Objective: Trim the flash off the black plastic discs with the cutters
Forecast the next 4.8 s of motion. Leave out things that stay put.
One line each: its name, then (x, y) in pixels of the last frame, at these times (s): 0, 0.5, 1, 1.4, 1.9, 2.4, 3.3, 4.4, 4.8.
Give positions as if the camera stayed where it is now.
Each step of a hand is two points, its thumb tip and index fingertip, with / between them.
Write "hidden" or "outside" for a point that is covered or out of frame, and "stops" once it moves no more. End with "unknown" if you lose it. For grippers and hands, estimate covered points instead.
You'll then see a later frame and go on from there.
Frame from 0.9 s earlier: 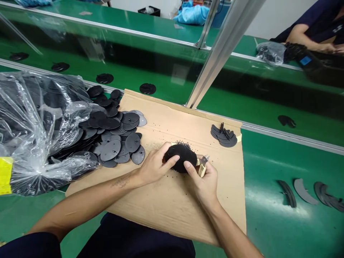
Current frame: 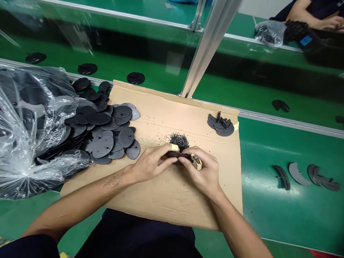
black plastic disc: (178, 156) (173, 158) (172, 160) (172, 162) (172, 158) (173, 161) (170, 158) (172, 161) (171, 153)
cutters with yellowish handles: (196, 162) (193, 166) (191, 166) (192, 166) (194, 165) (193, 169) (195, 164) (185, 157) (190, 157)
left hand: (175, 160)/(177, 152) (178, 161)/(181, 150) (176, 161)/(181, 153) (176, 162)/(179, 157) (178, 167)/(180, 153) (177, 163)/(181, 157) (173, 165)/(178, 155) (174, 161)/(180, 155) (172, 154)/(174, 147)
right hand: (179, 156)/(181, 157) (180, 159)/(177, 159) (180, 159)/(176, 158) (180, 159)/(176, 160) (178, 159)/(177, 160) (180, 162)/(176, 161) (181, 158)/(179, 158) (190, 150)/(183, 149) (183, 154)/(179, 148)

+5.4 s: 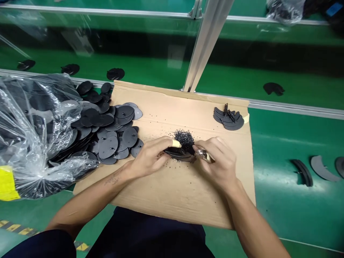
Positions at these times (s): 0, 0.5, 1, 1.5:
black plastic disc: (179, 154) (183, 162) (181, 160) (180, 154)
cutters with yellowish handles: (203, 155) (194, 159) (194, 154) (205, 159)
left hand: (166, 150)/(181, 149) (175, 159)/(186, 155) (174, 158)/(185, 153) (179, 153)/(178, 152)
right hand: (195, 147)/(191, 148) (188, 150)/(186, 150) (195, 147)/(191, 148) (187, 152)/(190, 155)

